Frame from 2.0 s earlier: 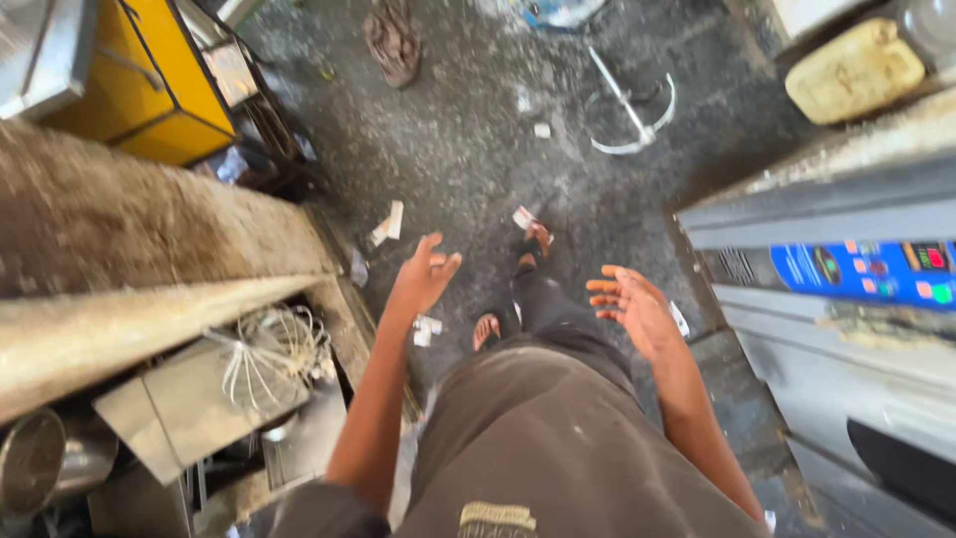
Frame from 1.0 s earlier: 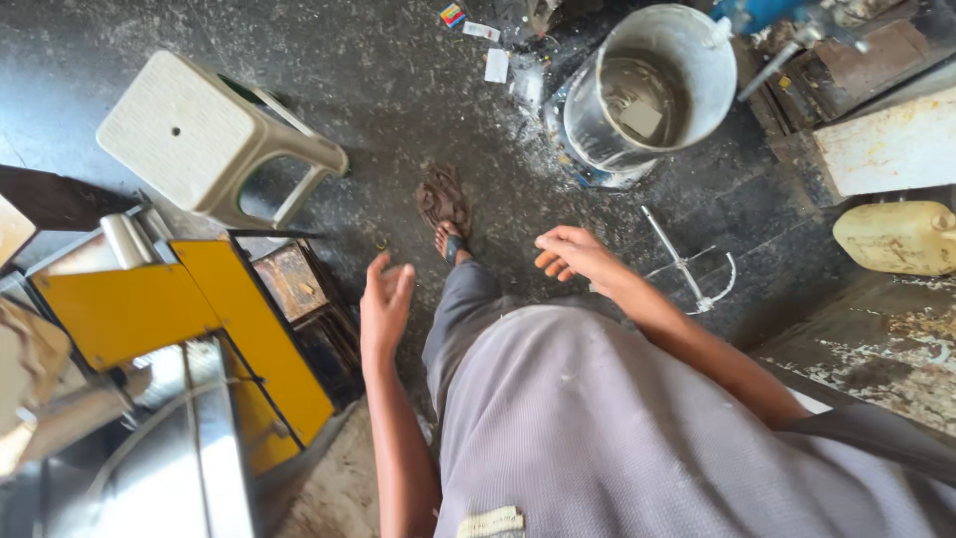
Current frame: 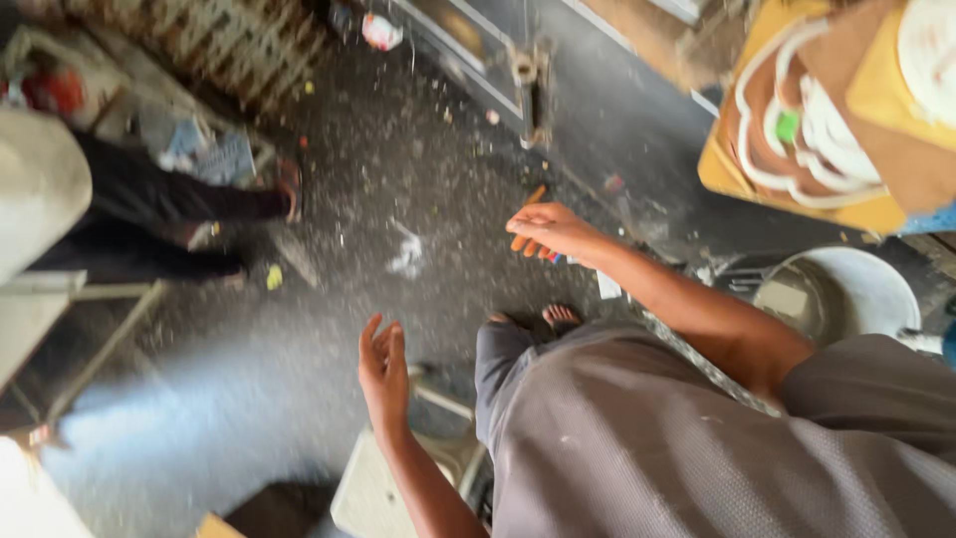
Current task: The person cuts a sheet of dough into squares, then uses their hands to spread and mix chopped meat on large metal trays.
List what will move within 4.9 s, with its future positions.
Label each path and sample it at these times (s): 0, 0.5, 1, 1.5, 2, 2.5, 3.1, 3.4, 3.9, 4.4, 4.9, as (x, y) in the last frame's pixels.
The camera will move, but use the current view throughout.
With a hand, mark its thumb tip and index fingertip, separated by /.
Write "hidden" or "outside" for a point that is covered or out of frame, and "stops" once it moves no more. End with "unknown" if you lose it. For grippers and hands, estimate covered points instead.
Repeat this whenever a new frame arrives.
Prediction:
left hand: (398, 333)/(380, 316) (288, 120)/(279, 108) outside outside outside outside outside outside outside outside outside
right hand: (514, 225)/(512, 233) (416, 103)/(420, 115) outside outside outside outside outside outside outside outside outside

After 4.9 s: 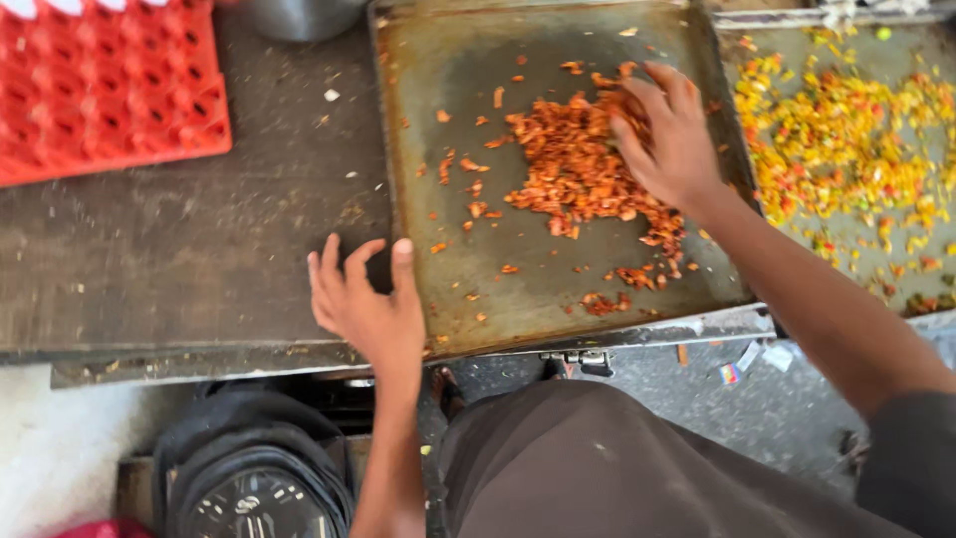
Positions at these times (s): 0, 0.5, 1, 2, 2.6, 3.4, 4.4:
pile of red chopped meat: (590, 164) (591, 167) (615, 177) (589, 176) stops
left hand: (407, 249)/(379, 247) (397, 253)/(377, 256) (388, 258)/(372, 261) (394, 256)/(373, 262) (394, 180)/(362, 159) (399, 173)/(370, 159) (398, 168)/(372, 159)
right hand: (612, 129)/(624, 92) (572, 221)/(551, 181) (629, 77)/(636, 61) (628, 203)/(637, 152) (630, 233)/(647, 178) stops

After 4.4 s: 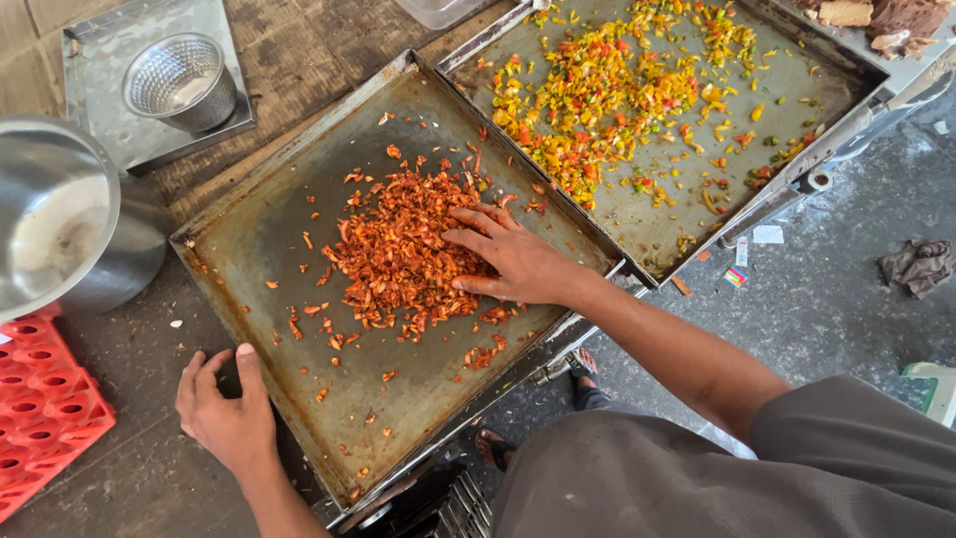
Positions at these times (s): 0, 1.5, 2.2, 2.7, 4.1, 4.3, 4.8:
pile of red chopped meat: (406, 248) (405, 252) (400, 242) (397, 254) (415, 231) (418, 217) (426, 250)
right hand: (458, 285)/(446, 232) (376, 326)/(353, 269) (359, 299)/(336, 238) (410, 235)/(371, 212) (429, 247)/(400, 214) (386, 258)/(370, 203) (438, 199)/(392, 203)

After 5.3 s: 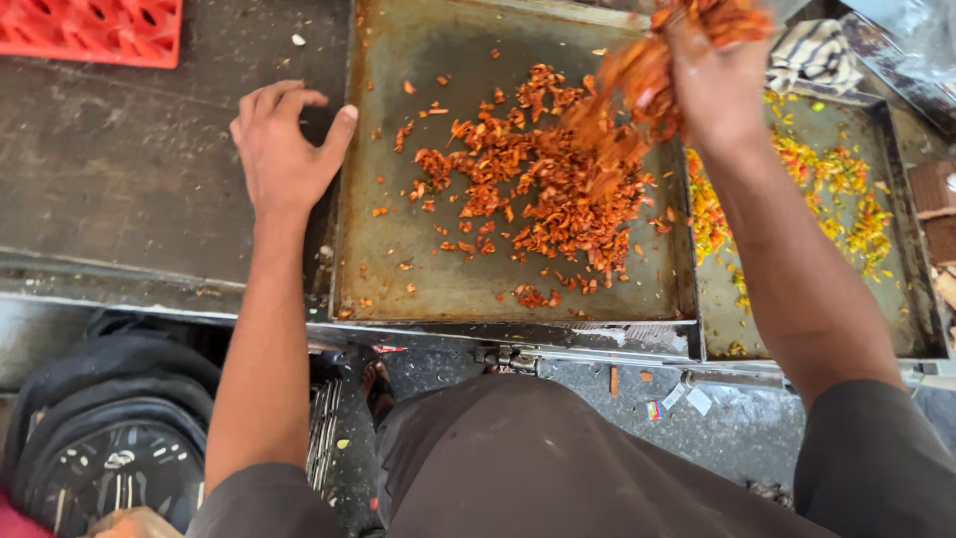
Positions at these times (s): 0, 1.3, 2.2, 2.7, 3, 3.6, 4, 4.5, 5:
pile of red chopped meat: (575, 172) (553, 159) (558, 167) (541, 174) (549, 154) (524, 146) (531, 160) (548, 164) (548, 165)
right hand: (677, 13)/outside (561, 225)/(548, 182) (600, 111)/(594, 94) (556, 145)/(570, 74) (447, 207)/(455, 152) (486, 143)/(516, 114) (564, 165)/(549, 134) (578, 106)/(584, 79) (608, 72)/(618, 66)

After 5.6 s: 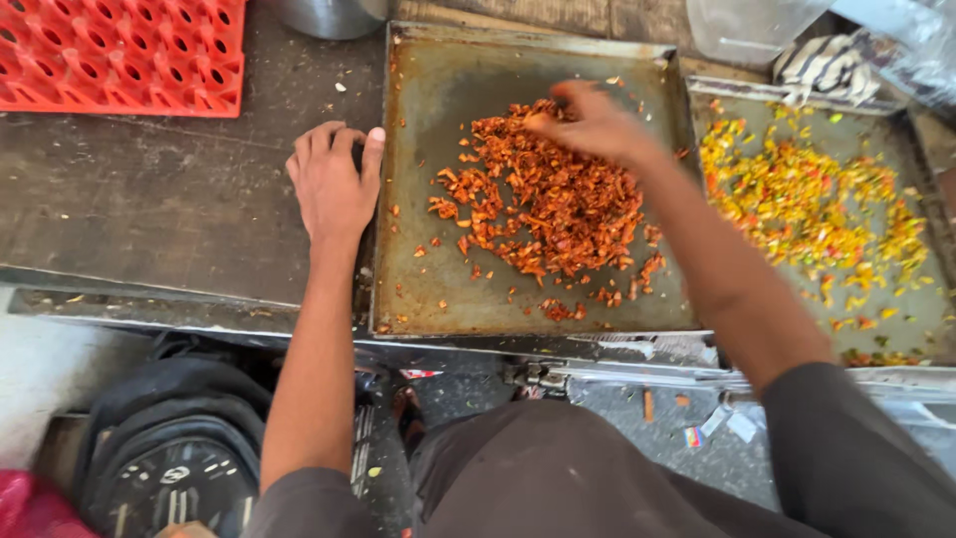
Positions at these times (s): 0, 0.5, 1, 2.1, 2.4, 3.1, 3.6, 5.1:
pile of red chopped meat: (550, 194) (571, 176) (522, 173) (558, 178) (554, 179) (533, 168) (536, 171) hidden
right hand: (524, 130)/(550, 91) (562, 243)/(552, 206) (540, 215)/(513, 170) (613, 156)/(608, 124) (617, 146)/(630, 119) (521, 243)/(529, 187) (485, 156)/(515, 117) unknown

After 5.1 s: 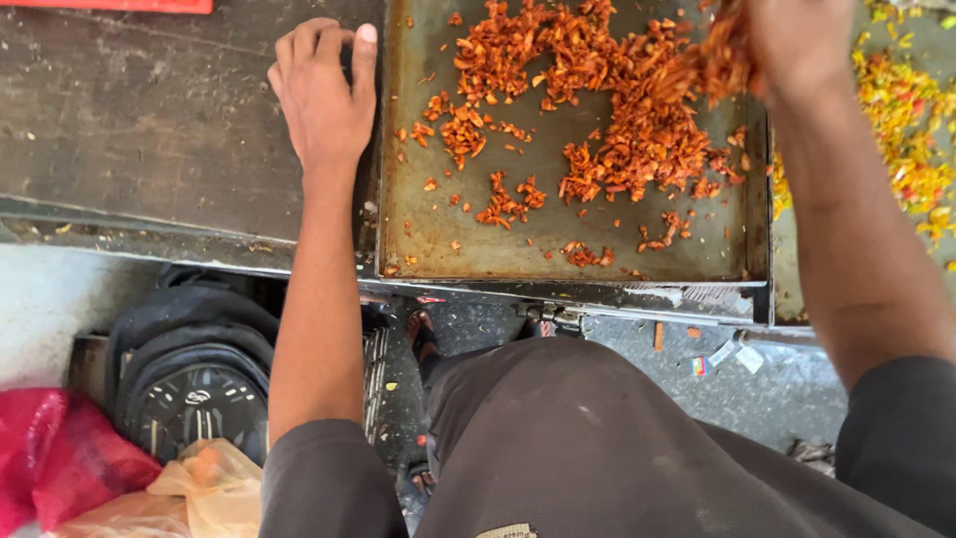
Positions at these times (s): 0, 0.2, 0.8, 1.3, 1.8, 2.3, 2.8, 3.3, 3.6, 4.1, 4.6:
pile of red chopped meat: hidden (624, 99) (608, 91) (580, 103) (610, 80) (590, 90) (610, 94) (607, 99) (606, 100) (599, 105) (607, 113)

